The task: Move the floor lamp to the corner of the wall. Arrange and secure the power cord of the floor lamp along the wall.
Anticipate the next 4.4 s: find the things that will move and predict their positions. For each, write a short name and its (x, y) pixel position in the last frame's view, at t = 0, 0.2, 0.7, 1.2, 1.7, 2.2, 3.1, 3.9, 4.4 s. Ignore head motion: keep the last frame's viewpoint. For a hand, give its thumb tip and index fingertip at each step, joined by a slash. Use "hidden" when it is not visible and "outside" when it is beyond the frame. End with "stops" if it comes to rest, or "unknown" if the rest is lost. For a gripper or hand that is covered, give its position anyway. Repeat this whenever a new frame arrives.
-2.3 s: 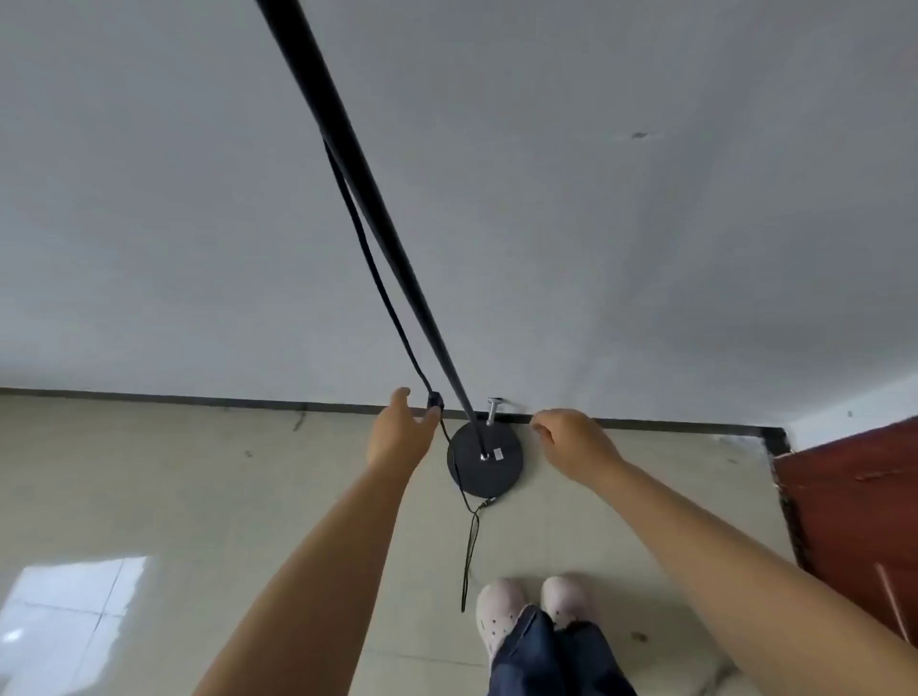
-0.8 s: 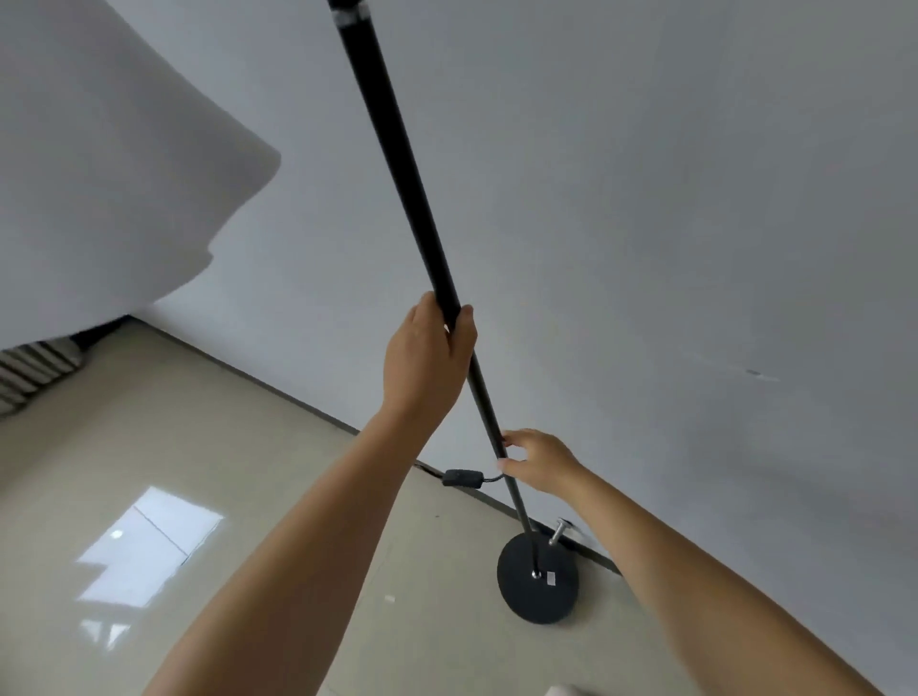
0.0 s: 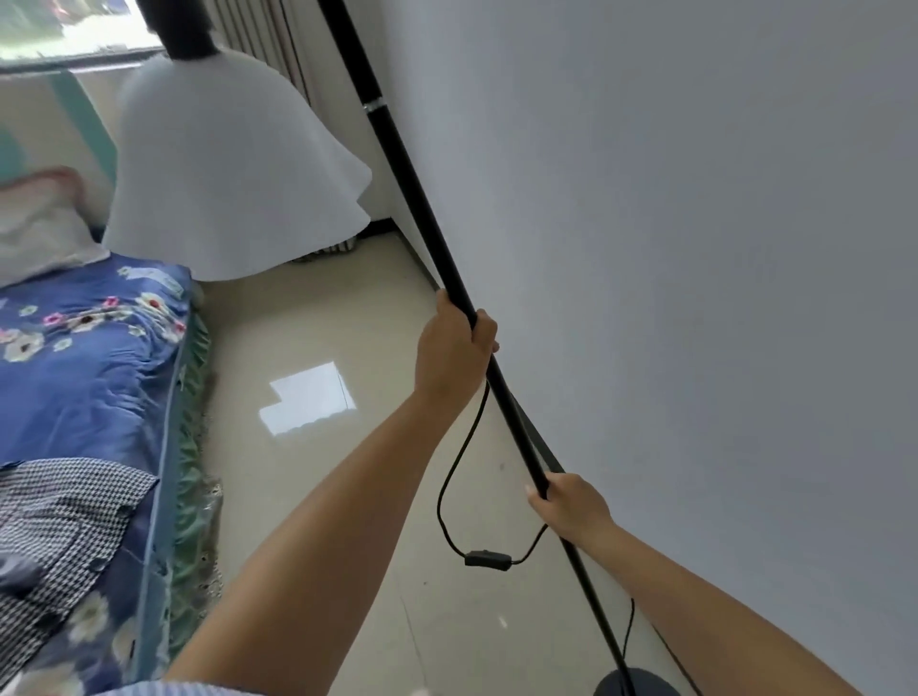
black floor lamp with white shade: (485, 352) (424, 288) (358, 190) (323, 149) (326, 121) (336, 119) (356, 118) (359, 117) (367, 157)
black power cord with inline switch: (502, 563) (420, 473) (343, 292) (311, 204) (306, 158) (308, 132) (317, 104) (347, 111) (336, 108)
left hand: (471, 313)/(472, 310) (373, 221)/(374, 219) (303, 102)/(300, 96) (267, 61)/(266, 59) (271, 39)/(267, 36) (283, 36)/(276, 32) (304, 27)/(300, 29) (319, 40)/(319, 37) (319, 89)/(324, 86)
right hand: (530, 490)/(553, 506) (450, 403)/(460, 417) (363, 250)/(364, 245) (318, 172)/(322, 172) (310, 128)/(317, 135) (312, 110)/(316, 116) (317, 88)/(320, 90) (355, 102)/(357, 105) (345, 107)/(348, 109)

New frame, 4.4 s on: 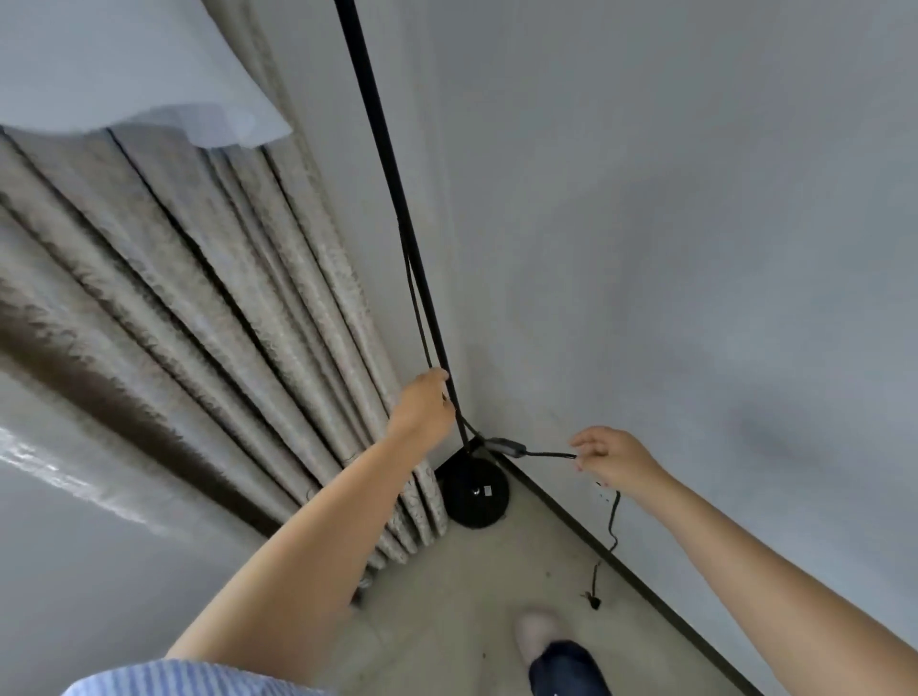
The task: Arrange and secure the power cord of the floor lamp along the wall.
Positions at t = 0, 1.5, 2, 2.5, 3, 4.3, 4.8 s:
black power cord with inline switch: (519, 451) (526, 532) (567, 467) (549, 436) (553, 426) (624, 488) (639, 479)
left hand: (439, 397)/(441, 368) (505, 515)/(512, 500) (538, 439)/(545, 440) (542, 435)/(538, 426) (524, 422)/(531, 424) (609, 473)/(611, 476) (623, 473)/(618, 470)
right hand: (575, 462)/(565, 448) (594, 605)/(588, 617) (603, 499)/(599, 509) (567, 446)/(570, 443) (569, 431)/(572, 429) (645, 508)/(638, 512) (669, 489)/(668, 486)

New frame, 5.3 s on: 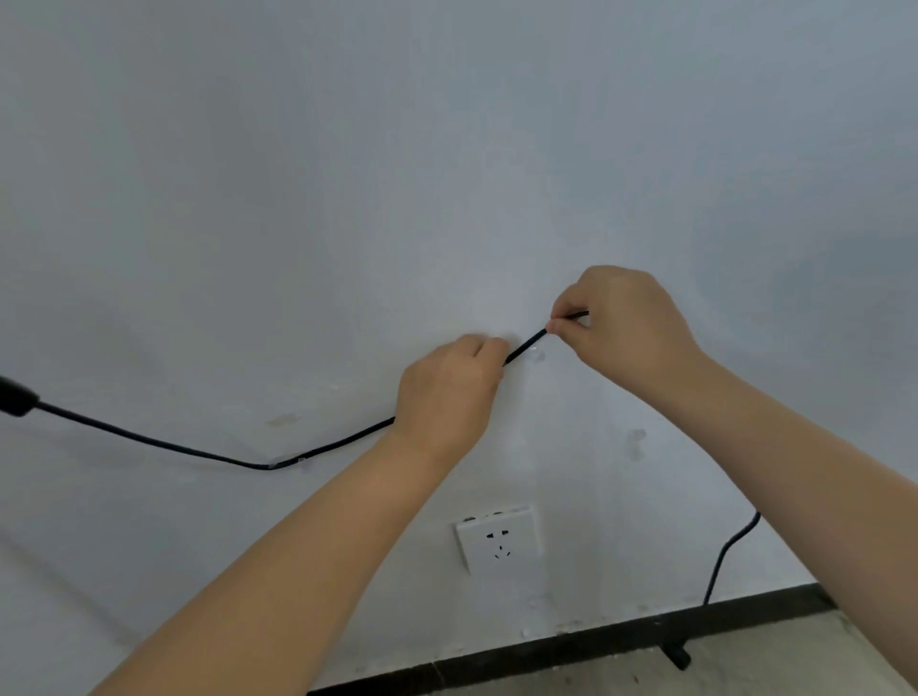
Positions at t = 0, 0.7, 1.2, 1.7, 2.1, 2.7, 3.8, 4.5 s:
black power cord with inline switch: (519, 350) (574, 368) (546, 372) (553, 375) (520, 342) (639, 500) stops
left hand: (475, 394)/(481, 377) (508, 382)/(527, 388) (593, 453)/(596, 471) (603, 439)/(613, 459) (552, 418)/(559, 437) (481, 615)/(491, 605) (507, 625)/(512, 639) (522, 614)/(520, 632)
right hand: (549, 308)/(550, 310) (675, 415)/(669, 419) (673, 474)/(665, 482) (682, 479)/(673, 478) (638, 512)/(623, 502) (570, 599)/(568, 614) (565, 582)/(564, 596) (567, 585)/(566, 597)

